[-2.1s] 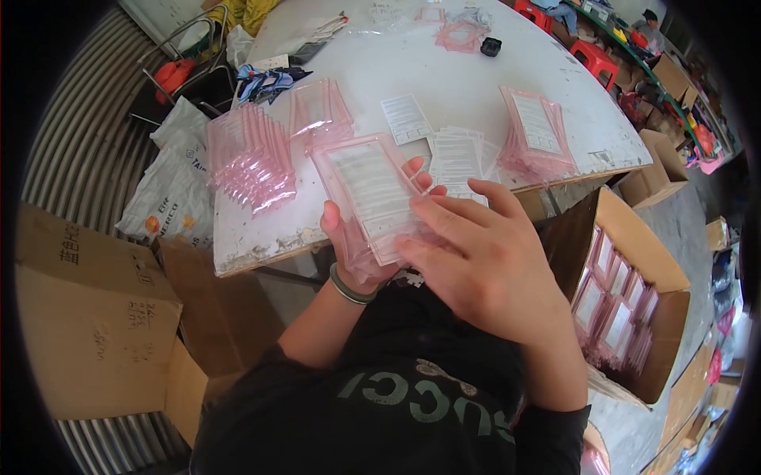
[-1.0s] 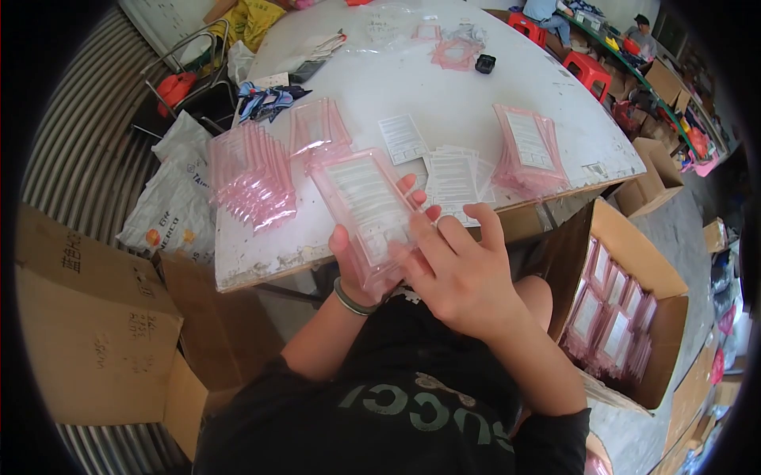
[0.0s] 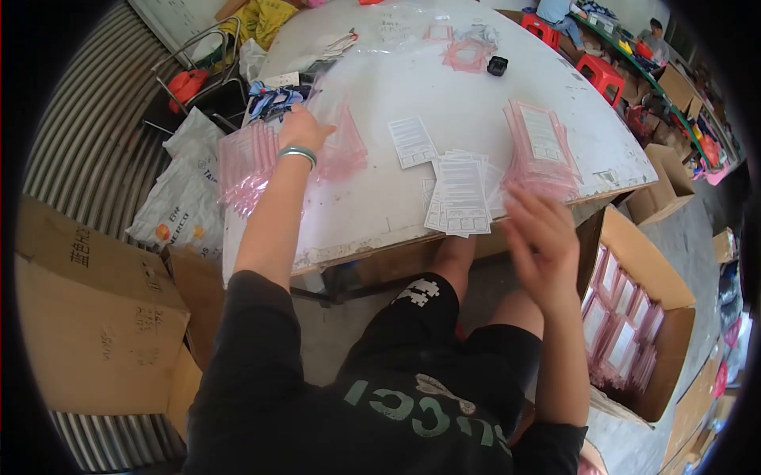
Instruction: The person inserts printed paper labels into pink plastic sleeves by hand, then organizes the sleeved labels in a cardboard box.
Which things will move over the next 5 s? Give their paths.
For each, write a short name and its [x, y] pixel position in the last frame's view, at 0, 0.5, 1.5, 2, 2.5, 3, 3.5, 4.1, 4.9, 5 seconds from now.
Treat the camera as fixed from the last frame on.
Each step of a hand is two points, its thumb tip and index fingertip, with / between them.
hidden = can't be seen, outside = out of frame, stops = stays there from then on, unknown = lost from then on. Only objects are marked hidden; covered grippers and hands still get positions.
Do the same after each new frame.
pink plastic sleeve: [327, 121] [384, 218] [339, 227] [343, 222] [338, 218] [320, 203] [333, 198] [343, 196] stops
printed paper label: hidden hidden hidden hidden hidden [445, 192] [457, 188] [388, 271] [387, 275] [382, 270]
left hand: [325, 127]/[302, 117] [346, 218]/[398, 212] [315, 207]/[356, 188] [316, 208]/[371, 182] [317, 241]/[376, 179] [291, 192]/[349, 175] [298, 189]/[361, 181] [299, 191]/[379, 171] [291, 194]/[370, 178] [302, 198]/[381, 185]
right hand: [507, 226]/[513, 203] [432, 265]/[422, 241] [386, 282]/[386, 246] [356, 345]/[368, 222] [350, 338]/[352, 241] [400, 284]/[403, 249] [477, 221]/[477, 225] [466, 287]/[459, 266] [455, 314]/[449, 279] [435, 309]/[429, 273]

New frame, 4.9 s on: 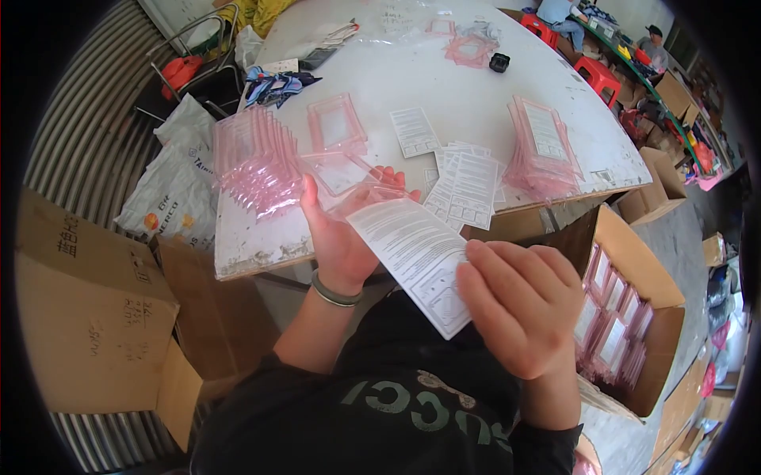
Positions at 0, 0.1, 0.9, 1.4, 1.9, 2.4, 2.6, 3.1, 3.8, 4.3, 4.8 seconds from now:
pink plastic sleeve: [350, 180] [351, 184] [372, 196] [378, 191] [548, 134] stops
pink plastic sleeve: [334, 123] [334, 123] [334, 123] [334, 123] [334, 123] [343, 111] [396, 113] [449, 227] [449, 205] [455, 203] [437, 198]
printed paper label: [416, 259] [410, 254] [375, 196] [380, 186] [548, 129] stops
printed paper label: hidden hidden hidden hidden hidden hidden hidden [487, 189] [487, 189] [487, 189] [468, 180]
left hand: [298, 177]/[382, 164] [309, 181]/[393, 171] [348, 219]/[416, 182] [351, 212]/[423, 176] [340, 126]/[308, 124] [338, 129]/[315, 121] [358, 127]/[347, 114] [333, 184]/[404, 174] [358, 190]/[383, 159] [334, 170]/[382, 161] [322, 163]/[383, 161]
right hand: [476, 302]/[475, 265] [456, 296]/[455, 259] [427, 256]/[433, 239] [439, 262]/[424, 231] [560, 177]/[558, 142] [483, 186]/[487, 169] [408, 219]/[410, 190] [430, 257]/[424, 228] [375, 299]/[388, 213] [408, 290]/[408, 226] [483, 214]/[482, 212]

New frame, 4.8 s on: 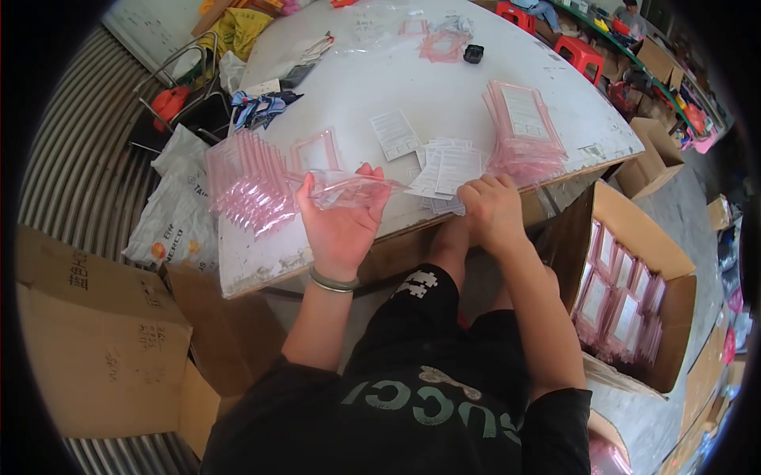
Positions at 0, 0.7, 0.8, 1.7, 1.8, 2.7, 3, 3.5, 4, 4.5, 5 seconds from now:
pink plastic sleeve: [342, 190] [329, 187] [325, 189] [351, 202] [357, 203] [358, 205] [357, 203] [387, 177] [524, 104] stops
pink plastic sleeve: [316, 154] [316, 154] [316, 154] [316, 154] [316, 154] [316, 154] [316, 154] [316, 154] [321, 160] [334, 161] [350, 191]
printed paper label: [447, 173] [416, 230] [410, 228] [363, 212] [364, 208] [358, 197] [357, 195] [388, 172] [524, 102] stops
left hand: [302, 176]/[359, 166] [299, 183]/[357, 167] [298, 184]/[362, 166] [318, 192]/[387, 167] [320, 198]/[386, 168] [316, 212]/[391, 171] [313, 209]/[388, 167] [349, 161]/[428, 157] [331, 160]/[294, 151] [311, 164]/[333, 135] [301, 181]/[367, 159]
right hand: [467, 205]/[465, 203] [478, 244]/[472, 223] [474, 249]/[465, 226] [424, 265]/[427, 248] [426, 257]/[425, 236] [410, 272]/[416, 252] [408, 261]/[413, 243] [459, 234]/[451, 201] [555, 152]/[545, 125] [391, 226]/[375, 195] [398, 228]/[387, 210]

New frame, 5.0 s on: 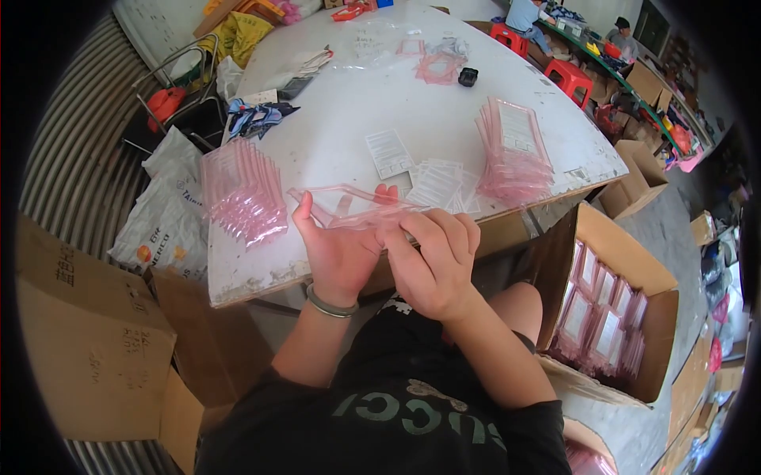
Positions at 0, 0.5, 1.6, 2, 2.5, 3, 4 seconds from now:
pink plastic sleeve: [354, 208] [312, 214] [300, 196] [324, 194] [331, 193] [342, 202] [366, 216]
printed paper label: [434, 189] [434, 189] [424, 196] [421, 197] [396, 238] [371, 231] [371, 211]
left hand: [301, 195]/[366, 177] [286, 212]/[310, 182] [269, 192]/[323, 175] [286, 188]/[343, 173] [295, 186]/[351, 173] [311, 198]/[375, 172] [331, 221]/[406, 188]
right hand: [397, 245]/[390, 228] [362, 275]/[361, 218] [422, 233]/[426, 230] [441, 229]/[437, 228] [460, 253]/[454, 234] [422, 261]/[416, 242] [416, 279]/[422, 269]

